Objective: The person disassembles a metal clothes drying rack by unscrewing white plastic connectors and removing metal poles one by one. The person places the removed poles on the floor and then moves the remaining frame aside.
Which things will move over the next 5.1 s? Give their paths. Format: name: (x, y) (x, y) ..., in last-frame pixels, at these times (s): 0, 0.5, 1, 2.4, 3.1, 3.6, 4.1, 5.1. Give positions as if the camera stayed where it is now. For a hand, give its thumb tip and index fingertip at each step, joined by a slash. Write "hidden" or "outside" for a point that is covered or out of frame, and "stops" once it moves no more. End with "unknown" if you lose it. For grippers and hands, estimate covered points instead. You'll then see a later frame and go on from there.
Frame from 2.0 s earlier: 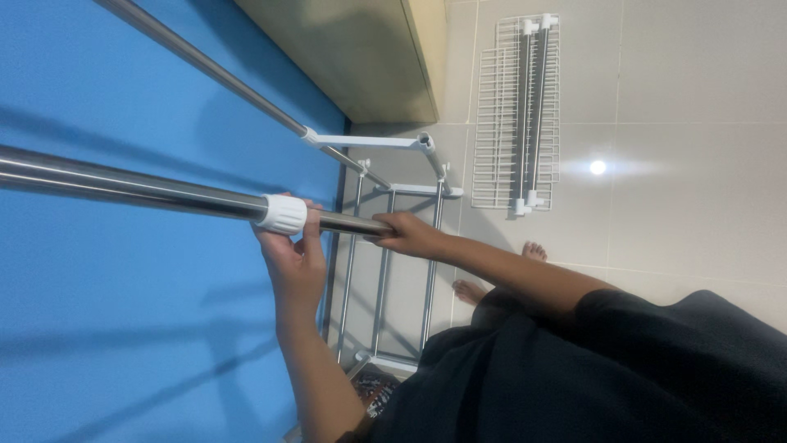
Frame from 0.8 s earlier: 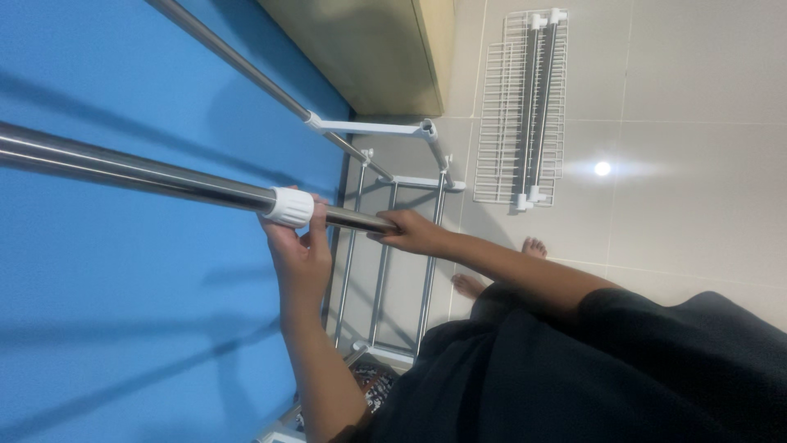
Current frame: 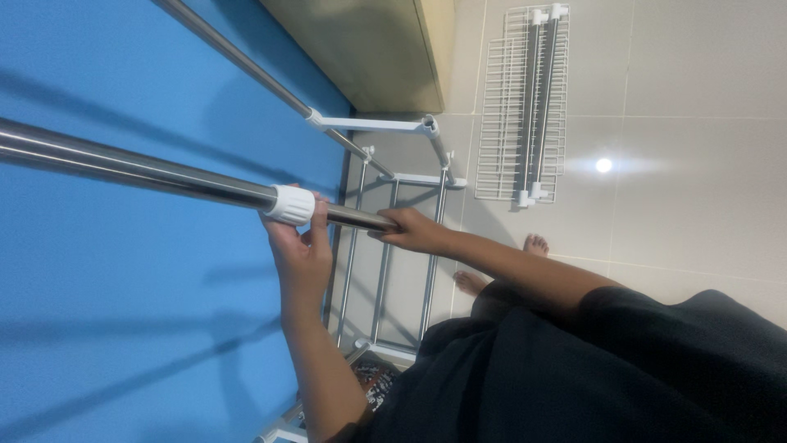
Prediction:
short steel pole with white collar: (228, 190) (227, 188) (229, 188) (146, 191) (122, 199) (340, 256) (702, 218) (779, 122)
left hand: (323, 206)/(297, 190) (321, 208)/(292, 189) (319, 203)/(294, 187) (224, 217)/(215, 184) (223, 222)/(203, 198) (345, 248)/(374, 217) (645, 204)/(648, 185) outside
right hand: (373, 238)/(372, 229) (373, 239)/(373, 234) (369, 238)/(372, 233) (384, 236)/(380, 229) (404, 266)/(417, 265) (637, 270)/(640, 280) outside outside

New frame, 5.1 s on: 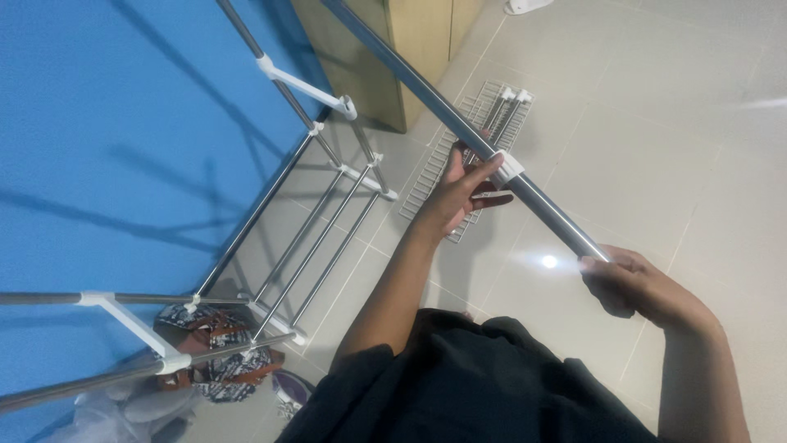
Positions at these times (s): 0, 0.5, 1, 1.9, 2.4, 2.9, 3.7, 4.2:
short steel pole with white collar: (461, 127) (443, 131) (431, 131) (425, 132) (450, 128) (524, 89) (547, 130) (523, 171)
left hand: (499, 162)/(484, 135) (483, 164)/(473, 142) (471, 166)/(461, 143) (466, 165)/(456, 143) (496, 177)/(485, 159) (563, 185)/(558, 172) (514, 236)/(505, 228) (508, 240)/(501, 234)
right hand: (582, 264)/(597, 283) (580, 256)/(591, 274) (576, 249)/(588, 264) (563, 253)/(577, 272) (571, 273)/(565, 258) (558, 200)/(580, 183) (535, 179)/(534, 184) (519, 193)/(520, 198)

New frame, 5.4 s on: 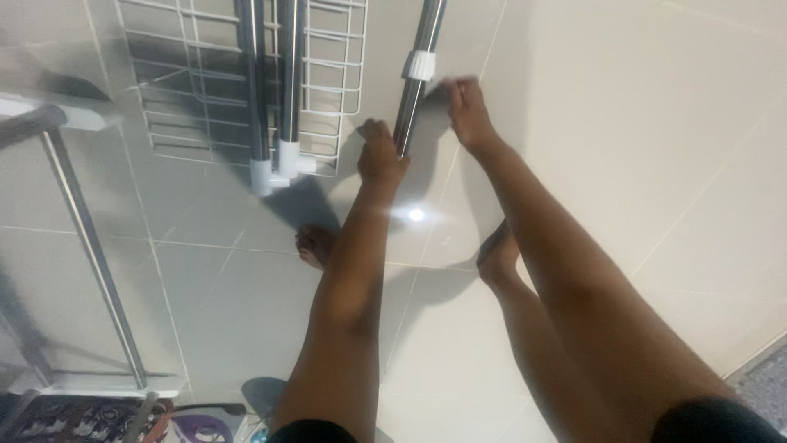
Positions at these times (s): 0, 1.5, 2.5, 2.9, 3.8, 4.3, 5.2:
short steel pole with white collar: (430, 25) outside stops

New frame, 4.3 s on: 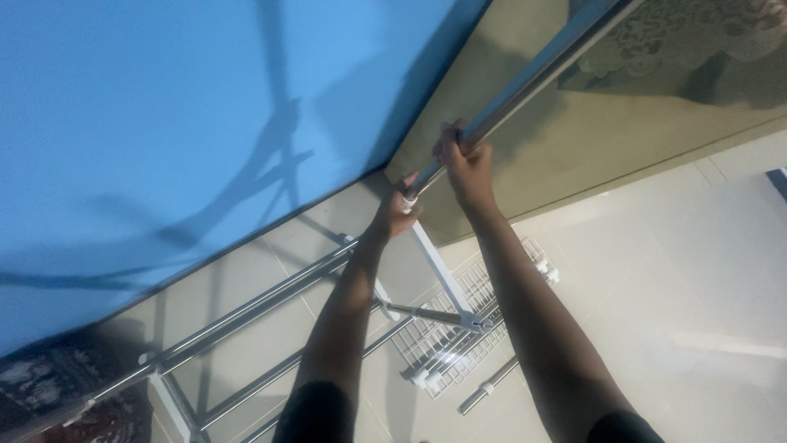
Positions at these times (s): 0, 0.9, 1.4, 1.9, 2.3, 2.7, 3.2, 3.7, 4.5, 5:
long steel pole with white collar: (516, 96) (519, 98) (523, 93) (528, 87) (542, 66) (582, 72) (748, 247) outside outside (589, 411)
left hand: (419, 206)/(415, 174) (428, 204)/(411, 174) (421, 207)/(405, 184) (444, 192)/(428, 179) (452, 184)/(444, 166) (515, 157)/(527, 147) (612, 320)/(610, 322) outside outside outside
right hand: (445, 128)/(445, 145) (443, 129)/(447, 146) (450, 123)/(452, 142) (469, 106)/(474, 128) (505, 66)/(498, 94) unknown

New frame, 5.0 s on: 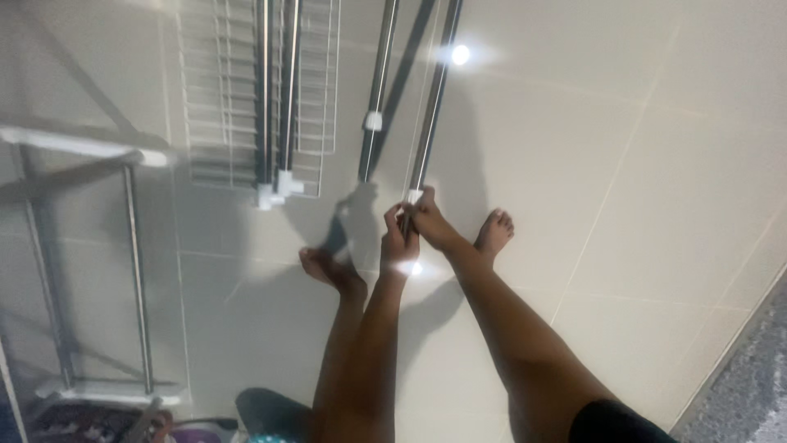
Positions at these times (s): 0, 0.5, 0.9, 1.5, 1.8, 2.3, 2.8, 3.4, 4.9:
long steel pole with white collar: (445, 49) (427, 93) (412, 116) (436, 11) stops
left hand: (411, 226)/(397, 206) (404, 209)/(395, 202) (392, 193)/(384, 178) (375, 248)/(364, 231) (385, 276)/(379, 263) outside outside outside outside
right hand: (407, 204)/(419, 193) (400, 181)/(412, 172) (393, 146)/(411, 133) (451, 203)/(458, 188) (516, 235)/(508, 213) outside outside outside outside

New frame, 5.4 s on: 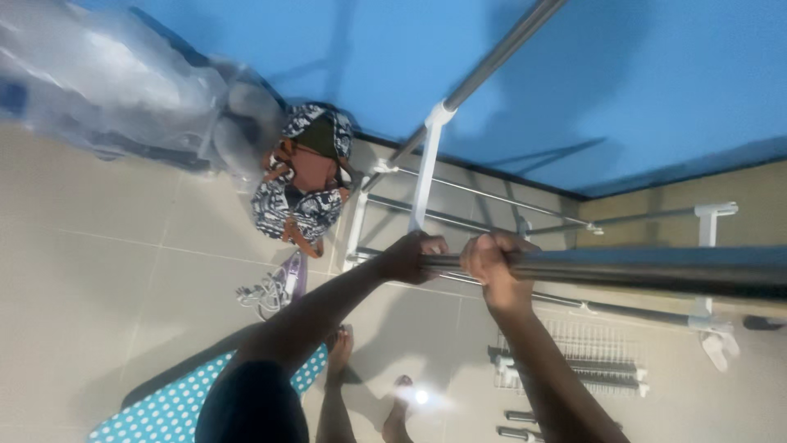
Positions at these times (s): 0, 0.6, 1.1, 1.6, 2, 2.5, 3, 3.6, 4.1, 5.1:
steel pole with open end: (603, 268) (581, 266) (587, 263) (623, 245) (547, 224) (559, 226) (619, 229) (632, 227) (645, 233) (659, 226)
left hand: (441, 272)/(442, 257) (432, 250)/(422, 247) (435, 261)/(449, 249) (432, 266)/(428, 245) (429, 257)/(412, 240) (431, 273)/(409, 246) (434, 277)/(415, 245) (436, 275)/(420, 240) (436, 280)/(421, 248) (426, 279)/(427, 251)
right hand: (487, 238)/(486, 268) (496, 235)/(489, 254) (493, 233)/(489, 259) (481, 241)/(482, 236) (471, 229)/(464, 246) (474, 241)/(472, 232) (496, 241)/(498, 267) (497, 237)/(501, 267) (512, 236)/(514, 272) (535, 232)/(542, 276)

